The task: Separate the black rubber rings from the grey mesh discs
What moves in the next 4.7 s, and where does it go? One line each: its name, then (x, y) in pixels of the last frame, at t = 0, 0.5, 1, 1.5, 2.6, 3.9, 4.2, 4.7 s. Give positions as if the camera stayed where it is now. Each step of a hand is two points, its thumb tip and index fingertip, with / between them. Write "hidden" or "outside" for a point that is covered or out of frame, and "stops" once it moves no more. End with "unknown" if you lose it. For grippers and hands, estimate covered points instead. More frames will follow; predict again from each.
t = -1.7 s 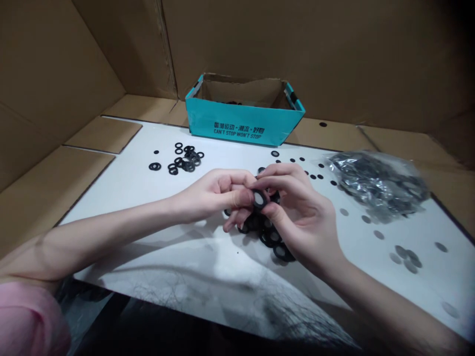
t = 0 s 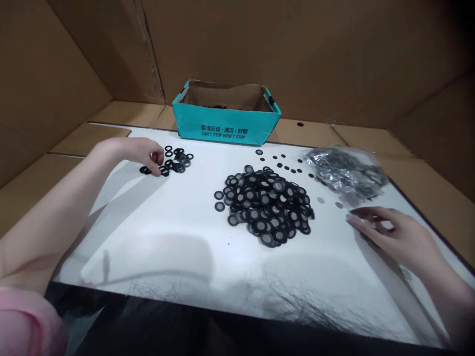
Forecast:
black rubber ring: hidden hidden hidden (164, 165) (197, 161) (236, 188) (236, 192) (232, 200)
grey mesh disc: hidden hidden hidden (376, 235) (352, 196) (236, 188) (236, 192) (232, 201)
left hand: (161, 172)/(158, 167) (164, 175)/(161, 166) (164, 171)/(161, 165) (163, 171)/(160, 165) (199, 170)/(200, 161) (237, 193)/(232, 193) (238, 197)/(231, 200) (233, 208)/(222, 209)
right hand: (347, 219)/(353, 217) (342, 214)/(350, 213) (360, 213)/(368, 217) (381, 238)/(382, 235) (347, 195)/(363, 181) (238, 189)/(243, 204) (239, 192)/(244, 208) (236, 196)/(239, 212)

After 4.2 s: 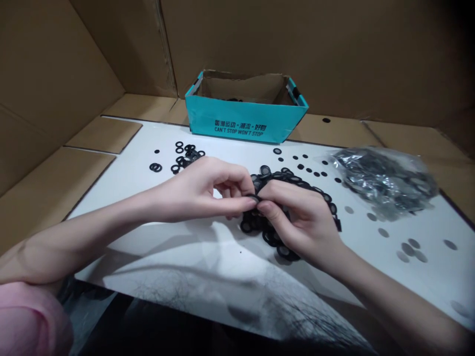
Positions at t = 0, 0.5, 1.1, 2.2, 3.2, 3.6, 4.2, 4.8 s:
black rubber ring: (254, 200) (250, 209) (247, 201) (250, 197) (252, 200) (253, 191) (251, 194) (249, 195)
grey mesh disc: (254, 200) (250, 210) (247, 202) (250, 199) (252, 200) (253, 192) (251, 195) (249, 196)
left hand: (257, 205)/(248, 208) (251, 219)/(237, 219) (243, 213)/(235, 212) (251, 208)/(240, 210) (253, 207)/(244, 210) (257, 200)/(249, 201) (252, 204)/(246, 205) (252, 204)/(244, 207)
right hand: (258, 199)/(263, 219) (255, 204)/(257, 223) (252, 201)/(253, 219) (255, 197)/(254, 214) (258, 199)/(263, 218) (261, 193)/(260, 208) (255, 197)/(259, 213) (255, 197)/(259, 213)

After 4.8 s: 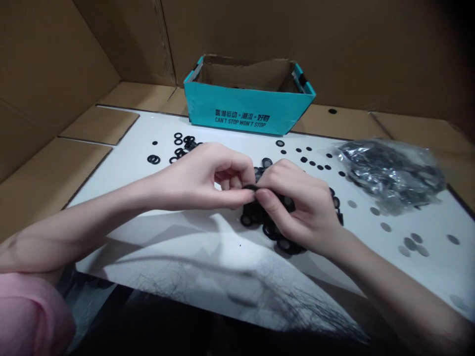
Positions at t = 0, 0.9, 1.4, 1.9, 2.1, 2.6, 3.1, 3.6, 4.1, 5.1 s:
black rubber ring: (251, 188) (253, 190) (254, 189) (269, 194) (270, 193) (261, 190) (265, 187) hidden hidden hidden
grey mesh disc: (251, 189) (253, 191) (254, 190) (269, 194) (270, 193) (261, 190) (265, 187) hidden hidden hidden
left hand: (254, 197)/(245, 200) (254, 200)/(244, 201) (252, 197)/(245, 203) (267, 208)/(264, 190) (269, 207)/(268, 199) (254, 193)/(264, 190) (261, 202)/(270, 171) (187, 145)/(179, 140) (175, 152)/(170, 146) (180, 154)/(175, 146)
right hand: (257, 190)/(261, 206) (260, 190)/(261, 205) (262, 189)/(262, 203) (270, 183)/(262, 200) (270, 183)/(262, 206) (251, 197)/(252, 192) (258, 195)/(251, 180) (319, 195)/(308, 170) (397, 211)/(402, 185) (367, 212)/(375, 210)

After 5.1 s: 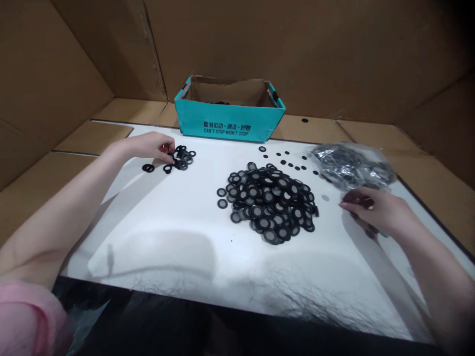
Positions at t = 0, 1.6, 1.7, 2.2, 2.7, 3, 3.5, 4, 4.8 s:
black rubber ring: (174, 158) (182, 147) (193, 150) (237, 191) (242, 190) (242, 192) (241, 198) (241, 200) (232, 200)
grey mesh disc: hidden hidden (375, 193) (244, 193) (242, 190) (243, 192) (241, 198) (241, 200) (232, 200)
left hand: (174, 162)/(169, 155) (185, 148)/(182, 147) (193, 152)/(192, 151) (240, 197)/(235, 199) (242, 194)/(237, 199) (243, 195)/(238, 197) (241, 204)/(232, 206) (239, 204)/(232, 207) (229, 203)/(226, 205)

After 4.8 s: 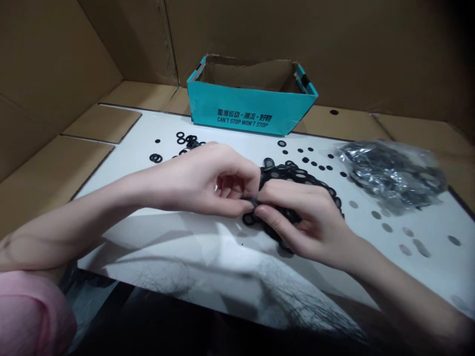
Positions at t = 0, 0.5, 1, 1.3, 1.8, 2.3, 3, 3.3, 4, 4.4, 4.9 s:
black rubber ring: (251, 203) (255, 199) (258, 196) (258, 194) (254, 192) (254, 193) (271, 197) (275, 197) (265, 189) (274, 198) (269, 198)
grey mesh disc: (251, 203) (255, 200) (259, 197) (258, 195) (255, 194) (257, 196) (271, 197) (275, 197) (265, 190) (274, 198) (268, 198)
left hand: (247, 206)/(243, 209) (257, 211)/(245, 209) (262, 212)/(249, 208) (259, 207)/(251, 206) (252, 202)/(247, 205) (255, 200)/(247, 203) (272, 213)/(273, 197) (271, 207)/(274, 197) (264, 201)/(259, 198) (279, 218)/(281, 202) (269, 206)/(267, 205)
right hand: (257, 205)/(263, 222) (262, 200)/(263, 220) (265, 195)/(267, 214) (260, 200)/(264, 215) (258, 199)/(261, 212) (261, 198)/(261, 210) (275, 190)/(269, 211) (275, 192)/(268, 210) (269, 190)/(267, 206) (272, 190)/(260, 201) (280, 192)/(257, 195)

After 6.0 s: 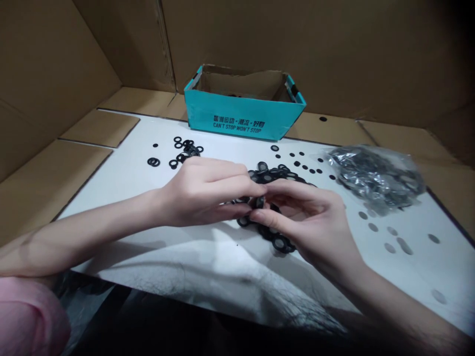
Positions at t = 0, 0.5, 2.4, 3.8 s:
left hand: (257, 206)/(262, 203) (264, 212)/(264, 201) (191, 143)/(183, 135) (192, 140)/(189, 139)
right hand: (244, 213)/(253, 198) (248, 215)/(256, 197) (396, 219)/(388, 210) (358, 214)/(365, 212)

